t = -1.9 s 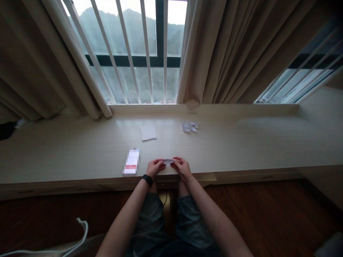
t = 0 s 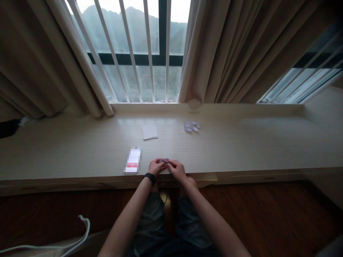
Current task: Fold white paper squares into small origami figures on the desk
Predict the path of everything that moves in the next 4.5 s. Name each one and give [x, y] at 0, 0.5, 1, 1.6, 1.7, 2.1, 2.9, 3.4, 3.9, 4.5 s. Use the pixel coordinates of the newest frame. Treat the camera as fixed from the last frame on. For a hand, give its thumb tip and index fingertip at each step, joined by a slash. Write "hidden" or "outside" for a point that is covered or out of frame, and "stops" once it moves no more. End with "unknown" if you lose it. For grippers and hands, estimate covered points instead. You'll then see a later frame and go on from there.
right hand: [169, 164]/[166, 161] [168, 166]/[165, 164] [170, 166]/[167, 164] [172, 164]/[170, 161] [173, 164]/[171, 161] [177, 164]/[173, 160] [176, 163]/[172, 160] [173, 158]/[171, 162] [171, 163]/[168, 161] [171, 163]/[169, 165]

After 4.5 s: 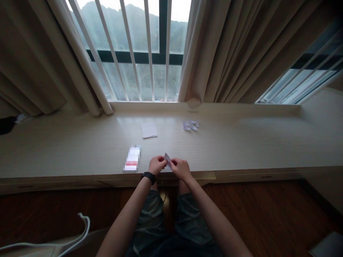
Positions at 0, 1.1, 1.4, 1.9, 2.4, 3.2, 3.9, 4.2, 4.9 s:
small white origami figure: [168, 160] [168, 163] [169, 163] [169, 163] [170, 164] [171, 164] [195, 132] [194, 130] [192, 132]
left hand: [166, 162]/[168, 162] [167, 162]/[166, 160] [168, 163]/[166, 161] [169, 163]/[169, 161] [170, 165]/[170, 162] [173, 166]/[171, 159] [165, 156]/[165, 152] [165, 155]/[165, 152] [165, 156]/[163, 157]
right hand: [170, 162]/[169, 163] [170, 163]/[170, 166] [171, 164]/[171, 167] [173, 162]/[172, 161] [173, 162]/[171, 164] [173, 163]/[172, 164] [197, 132]/[196, 132] [195, 130]/[195, 130] [191, 134]/[189, 132]

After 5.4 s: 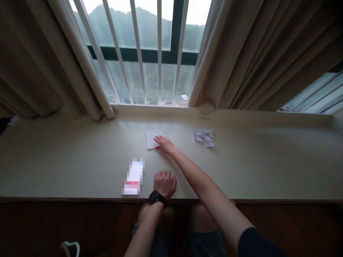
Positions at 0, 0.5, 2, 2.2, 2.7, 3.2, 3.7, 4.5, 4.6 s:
white paper sheet: [153, 138] [153, 138] [154, 140] [154, 141] [154, 141] [153, 141] [170, 158] [187, 169] [187, 170]
left hand: [174, 177]/[171, 178] [174, 177]/[171, 178] [174, 177]/[171, 178] [174, 177]/[171, 179] [174, 178]/[171, 178] [174, 178]/[171, 177] [171, 176]/[169, 167] [177, 181]/[178, 173] [178, 181]/[178, 173]
right hand: [157, 148]/[154, 139] [155, 148]/[155, 145] [157, 147]/[158, 148] [157, 149]/[159, 148] [148, 155]/[152, 151] [153, 147]/[154, 148] [182, 165]/[179, 165] [202, 169]/[198, 165] [198, 171]/[199, 164]

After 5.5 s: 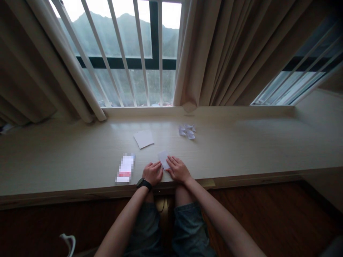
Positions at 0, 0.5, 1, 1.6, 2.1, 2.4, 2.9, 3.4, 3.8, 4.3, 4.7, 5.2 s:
white paper sheet: [166, 160] [167, 160] [166, 160] [169, 165] [169, 169] stops
left hand: [163, 169]/[165, 164] [162, 165]/[163, 163] [165, 162]/[162, 160] [165, 165]/[165, 164] [164, 164]/[163, 159] stops
right hand: [168, 170]/[166, 160] [169, 167]/[166, 159] [170, 166]/[168, 157] [167, 162]/[170, 153] [166, 163]/[167, 156] stops

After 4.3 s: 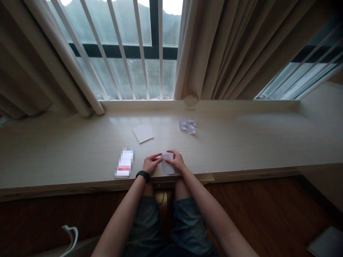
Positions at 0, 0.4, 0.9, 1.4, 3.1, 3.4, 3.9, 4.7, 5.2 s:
left hand: [163, 159]/[162, 154] [163, 159]/[162, 154] [163, 158]/[161, 154] [162, 158]/[160, 153] [161, 158]/[158, 155] [162, 160]/[159, 157] [162, 159]/[160, 158] [163, 167]/[165, 161] [161, 167]/[164, 160]
right hand: [166, 159]/[167, 152] [166, 159]/[167, 152] [167, 158]/[167, 153] [169, 153]/[169, 155] [165, 168]/[165, 157] [165, 168]/[165, 157] [166, 166]/[165, 157] [166, 166]/[165, 157] [167, 164]/[166, 157]

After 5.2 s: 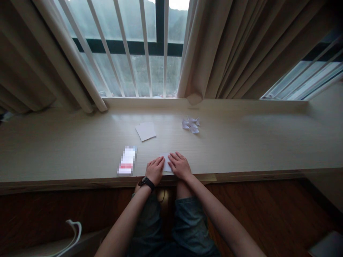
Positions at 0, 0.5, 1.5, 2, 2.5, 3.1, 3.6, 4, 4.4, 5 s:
left hand: [163, 166]/[167, 159] [160, 164]/[162, 159] [162, 165]/[159, 159] [164, 164]/[162, 160] [168, 162]/[166, 161] [168, 163]/[166, 163] [169, 159]/[167, 158] [164, 156]/[163, 157] stops
right hand: [170, 163]/[168, 156] [170, 164]/[170, 157] [170, 166]/[170, 158] [173, 165]/[170, 156] [175, 157]/[175, 152] [173, 155]/[172, 155] [172, 158]/[172, 158] [173, 156]/[173, 159] [174, 155]/[175, 157] [172, 156]/[174, 160]

